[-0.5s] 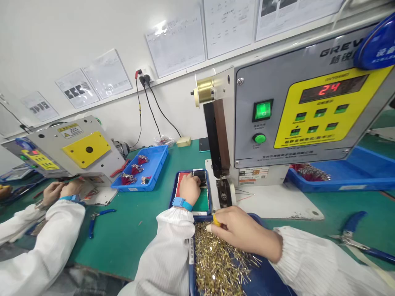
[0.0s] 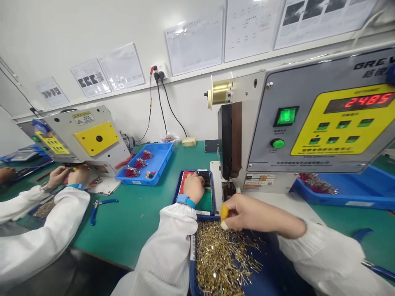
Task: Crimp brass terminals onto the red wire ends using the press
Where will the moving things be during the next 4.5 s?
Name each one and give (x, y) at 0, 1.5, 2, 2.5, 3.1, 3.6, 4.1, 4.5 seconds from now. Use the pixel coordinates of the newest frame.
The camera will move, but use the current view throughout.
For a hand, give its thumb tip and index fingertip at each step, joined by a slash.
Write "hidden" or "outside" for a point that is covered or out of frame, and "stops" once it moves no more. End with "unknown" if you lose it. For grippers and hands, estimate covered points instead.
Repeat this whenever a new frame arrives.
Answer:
right hand: (223, 226)/(231, 227) (233, 184)/(229, 188) (231, 186)/(227, 194) (235, 179)/(236, 186) (231, 183)/(234, 191) (232, 181)/(235, 187) (235, 185)/(241, 197) (225, 224)/(217, 214)

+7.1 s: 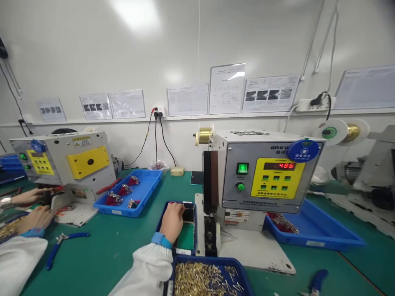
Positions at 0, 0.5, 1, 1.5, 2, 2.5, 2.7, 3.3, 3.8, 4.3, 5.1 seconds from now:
left hand: (181, 208)/(185, 211) (184, 207)/(187, 211) (187, 207)/(189, 210) (188, 209)/(192, 213) (197, 211)/(201, 213) (199, 212)/(204, 214) stops

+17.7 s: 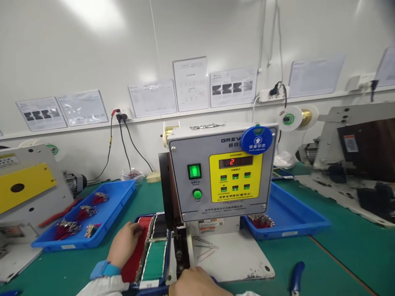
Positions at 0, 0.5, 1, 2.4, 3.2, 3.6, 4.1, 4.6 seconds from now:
short insulated wire: hidden hidden hidden hidden (162, 229) (170, 231) stops
left hand: (138, 229)/(142, 231) (138, 227)/(141, 232) (141, 230)/(146, 234) (155, 239)/(159, 242) (157, 229)/(161, 233) (162, 232)/(169, 231) (162, 234)/(171, 234) (163, 234)/(171, 234)
right hand: (178, 288)/(178, 295) outside outside outside (178, 234)/(184, 238) stops

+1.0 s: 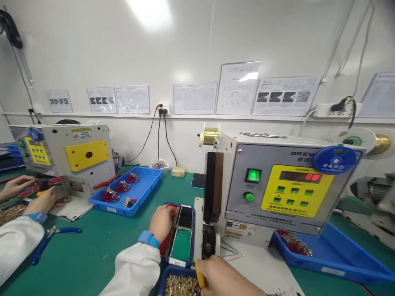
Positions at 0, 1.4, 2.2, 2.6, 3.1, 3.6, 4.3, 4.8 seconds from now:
short insulated wire: hidden hidden (191, 217) (204, 220) stops
left hand: (171, 212)/(174, 217) (182, 223)/(185, 227) (186, 216)/(189, 221) (196, 219)/(202, 221) stops
right hand: (213, 288)/(205, 289) (210, 290)/(211, 286) (214, 226)/(215, 231) (214, 224)/(217, 229) stops

